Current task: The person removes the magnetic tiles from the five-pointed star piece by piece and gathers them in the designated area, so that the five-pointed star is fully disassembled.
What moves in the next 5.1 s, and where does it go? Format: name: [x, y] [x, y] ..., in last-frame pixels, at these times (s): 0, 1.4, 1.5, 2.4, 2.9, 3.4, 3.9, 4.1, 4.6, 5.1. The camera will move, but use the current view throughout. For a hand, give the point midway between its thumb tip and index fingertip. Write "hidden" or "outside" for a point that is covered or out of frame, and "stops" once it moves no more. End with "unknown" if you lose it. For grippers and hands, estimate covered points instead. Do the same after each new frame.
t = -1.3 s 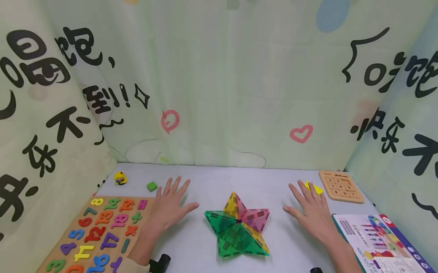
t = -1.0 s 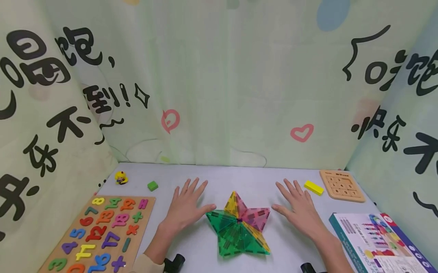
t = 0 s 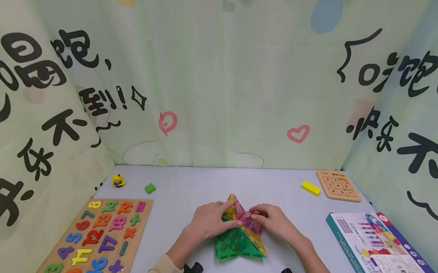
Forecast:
pink triangular magnetic tile: [252, 223] [250, 210] [250, 208] [254, 185] stops
right hand: [255, 212] [262, 205] [263, 203] [266, 182] [269, 184] [265, 198] [267, 214] stops

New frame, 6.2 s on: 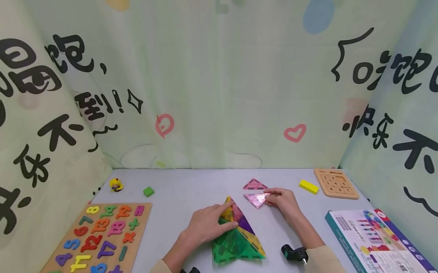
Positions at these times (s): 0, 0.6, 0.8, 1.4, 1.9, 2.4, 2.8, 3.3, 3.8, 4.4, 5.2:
magnetic tile star assembly: [235, 237] [235, 237] [235, 237] [235, 237] [235, 237] [235, 237] [235, 237] [235, 241] [234, 244] [232, 251] [230, 254]
purple triangular magnetic tile: [245, 224] [245, 224] [245, 224] [245, 225] [245, 224] [246, 223] [251, 220] [260, 218] [260, 218] hidden hidden
pink triangular magnetic tile: [237, 212] [237, 212] [237, 212] [237, 212] [237, 212] [237, 212] [237, 212] [236, 214] [236, 216] stops
yellow triangular magnetic tile: [228, 213] [228, 213] [228, 213] [228, 213] [228, 213] [228, 213] [228, 213] [227, 215] [226, 217] [226, 221] [225, 222]
left hand: [240, 211] [240, 210] [240, 210] [240, 210] [241, 210] [242, 208] [242, 210] [242, 211] [241, 214] [242, 220] [240, 220]
right hand: [270, 192] [269, 191] [264, 202] [255, 224] [254, 224] [249, 222] [257, 215] [269, 210] [269, 210] [245, 216] [243, 213]

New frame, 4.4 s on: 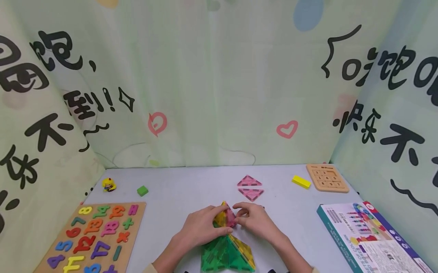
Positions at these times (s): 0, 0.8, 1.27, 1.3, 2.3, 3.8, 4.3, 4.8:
pink triangular magnetic tile: [231, 217] [231, 216] [231, 215] [231, 214] [282, 190] stops
right hand: [239, 212] [237, 209] [239, 205] [240, 204] [290, 182] [229, 214] [228, 212] [230, 210]

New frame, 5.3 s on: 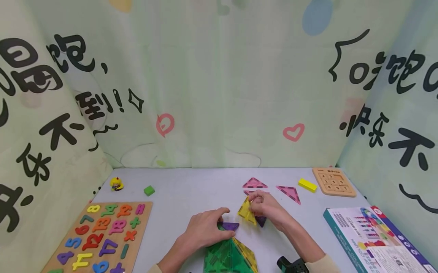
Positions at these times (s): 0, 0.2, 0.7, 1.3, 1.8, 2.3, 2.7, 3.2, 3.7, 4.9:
yellow triangular magnetic tile: [247, 212] [263, 207] [284, 204] stops
purple triangular magnetic tile: [231, 227] [231, 227] [231, 227] [231, 227] [230, 227] [229, 225] [234, 224] [275, 220] [283, 224] [284, 223]
left hand: [238, 221] [238, 223] [237, 227] [237, 226] [235, 224] [235, 224] [236, 225] [230, 222] [219, 224] [218, 219]
right hand: [253, 202] [269, 198] [289, 197] [279, 200] [242, 220] [238, 214] [246, 213] [285, 212] [296, 220] [229, 229]

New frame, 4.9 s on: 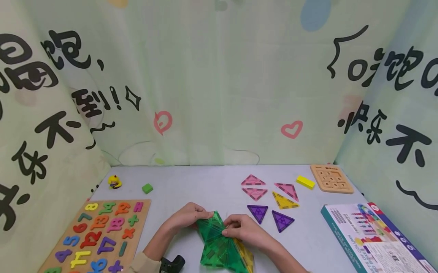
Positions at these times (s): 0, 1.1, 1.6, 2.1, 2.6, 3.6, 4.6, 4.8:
green triangular magnetic tile: [213, 222] [225, 180] stops
teal-green triangular magnetic tile: [209, 231] [209, 231] [209, 231] [218, 230] [218, 230] [226, 196] stops
green triangular magnetic tile: [209, 253] [209, 253] [209, 253] [215, 251] [214, 250] [216, 246] stops
left hand: [216, 217] [227, 180] [220, 185] [220, 220] [218, 217] [222, 192] [230, 217] [231, 218]
right hand: [227, 227] [233, 228] stops

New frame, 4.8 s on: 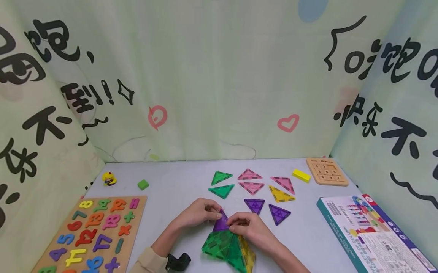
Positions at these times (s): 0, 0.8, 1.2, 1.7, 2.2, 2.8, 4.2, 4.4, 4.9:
purple triangular magnetic tile: [221, 222] [226, 210] stops
green triangular magnetic tile: [213, 240] [216, 237] [217, 233] [216, 231] [200, 214] [188, 189] stops
green triangular magnetic tile: [220, 248] [221, 246] [222, 242] [220, 243] [220, 243] [220, 243] [216, 239] [216, 238] [200, 205]
left hand: [228, 213] [225, 205] [218, 223] [218, 229] [204, 207] [188, 186] [213, 230] [212, 228] [196, 204]

